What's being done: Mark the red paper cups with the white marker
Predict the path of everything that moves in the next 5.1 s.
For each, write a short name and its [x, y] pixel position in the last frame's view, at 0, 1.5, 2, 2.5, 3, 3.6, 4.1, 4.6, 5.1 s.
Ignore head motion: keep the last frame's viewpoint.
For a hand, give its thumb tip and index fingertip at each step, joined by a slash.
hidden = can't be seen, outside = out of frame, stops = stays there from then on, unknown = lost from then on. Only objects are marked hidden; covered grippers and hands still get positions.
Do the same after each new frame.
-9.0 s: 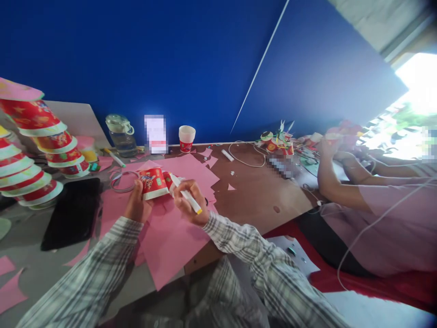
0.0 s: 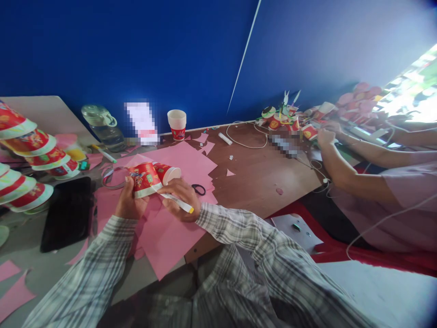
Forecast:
red paper cup with pink paper top: [145, 179] [138, 177] [137, 176] [136, 176] [139, 176] [146, 178] [139, 174] [133, 176] [140, 177]
red paper cup: [167, 173] [167, 173] [166, 176] [165, 175] [164, 177] [168, 182] [166, 180] [175, 187] [176, 168]
white marker with yellow end: [177, 201] [190, 169] [188, 166] [185, 167] [182, 171] [182, 170] [180, 171] [192, 166] [191, 166]
left hand: [128, 175]/[143, 165] [118, 174]/[136, 163] [114, 175]/[139, 166] [116, 174]/[139, 165] [120, 173]/[140, 168] [127, 175]/[149, 170] [117, 174]/[140, 168] [111, 174]/[134, 166] [120, 174]/[141, 168]
right hand: [166, 200]/[159, 193] [182, 169]/[182, 157] [181, 172]/[183, 156] [178, 175]/[180, 156] [175, 179]/[175, 161] [182, 182]/[175, 163] [179, 182]/[172, 163] [183, 173]/[180, 158] [187, 176]/[182, 158]

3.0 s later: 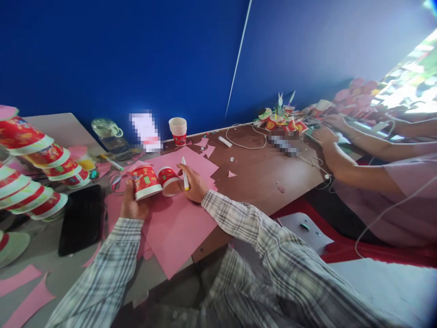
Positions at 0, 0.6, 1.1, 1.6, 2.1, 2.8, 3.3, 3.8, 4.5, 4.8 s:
red paper cup with pink paper top: [145, 181] [152, 183] [146, 180] [140, 181] [146, 182] [146, 180] [150, 180] [158, 180] stops
red paper cup: [169, 180] [172, 186] [170, 184] [178, 189] [178, 172] [172, 181] [180, 174] [189, 173] stops
white marker with yellow end: [185, 174] [185, 174] [183, 174] [194, 169] [193, 169] [190, 170] [179, 185] [180, 184] [182, 184] [189, 181]
left hand: [128, 179]/[146, 174] [135, 180]/[154, 175] [126, 180]/[146, 173] [120, 180]/[140, 172] [128, 180]/[147, 174] [128, 179]/[145, 171] [135, 179]/[151, 171] [140, 182]/[157, 173] [158, 192]/[158, 177] [161, 194]/[161, 177]
right hand: [179, 182]/[178, 165] [185, 185]/[178, 167] [183, 185]/[176, 167] [186, 176]/[182, 162] [190, 179]/[185, 162] [185, 182]/[180, 162] [173, 196]/[167, 177] [175, 191]/[168, 178] [176, 191]/[169, 179] [180, 186]/[176, 171]

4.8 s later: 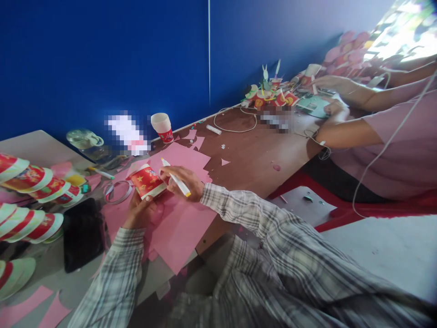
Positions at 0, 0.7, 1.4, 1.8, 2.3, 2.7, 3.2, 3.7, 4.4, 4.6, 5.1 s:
white marker with yellow end: [177, 179] [174, 185] [174, 187] [176, 187] [173, 186] [173, 188] [172, 189] [175, 185] [175, 183] [175, 186] [173, 189]
right hand: [169, 186]/[161, 171] [168, 188]/[160, 178] [169, 189]/[162, 182] [171, 188]/[164, 183] [167, 189]/[161, 181] [166, 190]/[160, 182] [167, 191]/[160, 184] [168, 187]/[162, 180] [168, 185]/[163, 179] [168, 188]/[163, 181] [167, 193]/[160, 185]

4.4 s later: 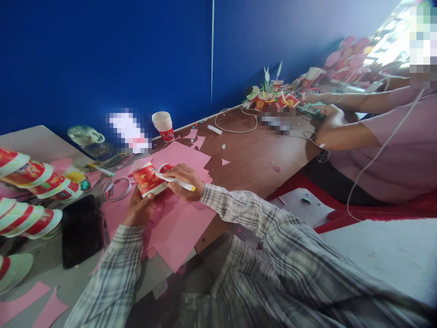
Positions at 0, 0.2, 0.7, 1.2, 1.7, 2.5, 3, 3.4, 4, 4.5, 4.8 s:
red paper cup: [166, 170] [166, 170] [166, 170] [166, 170] [166, 170] [166, 170] [166, 170] [166, 170] [165, 178] [156, 184] [153, 187]
right hand: [169, 183]/[164, 177] [169, 186]/[163, 179] [168, 191]/[161, 183] [170, 190]/[164, 184] [167, 192]/[161, 183] [169, 187]/[164, 181] [169, 186]/[164, 180] [169, 187]/[164, 181] [172, 180]/[167, 167] [171, 183]/[166, 168] [170, 186]/[165, 170]

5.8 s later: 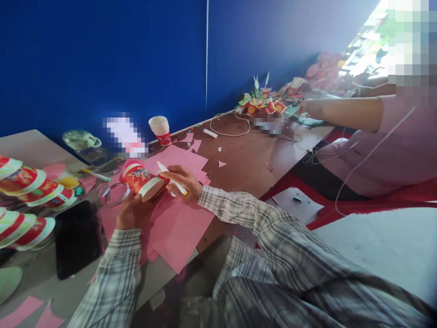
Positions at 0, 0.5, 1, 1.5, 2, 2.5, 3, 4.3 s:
red paper cup with pink paper top: [142, 180] [144, 181] [150, 183] [165, 195] [164, 190] stops
white marker with yellow end: [173, 179] [174, 178] [180, 169] [180, 163] [177, 168] [181, 162] [178, 168] [174, 171]
left hand: [140, 193]/[147, 177] [144, 196]/[149, 179] [147, 201]/[150, 179] [153, 212]/[161, 187] [155, 203]/[161, 184] [156, 205]/[165, 187] stops
right hand: [170, 186]/[161, 175] [173, 184]/[167, 183] [178, 174]/[171, 173] [177, 173]/[171, 155] [176, 176]/[166, 165] [177, 168]/[171, 154] [176, 172]/[166, 162] [170, 183]/[162, 170]

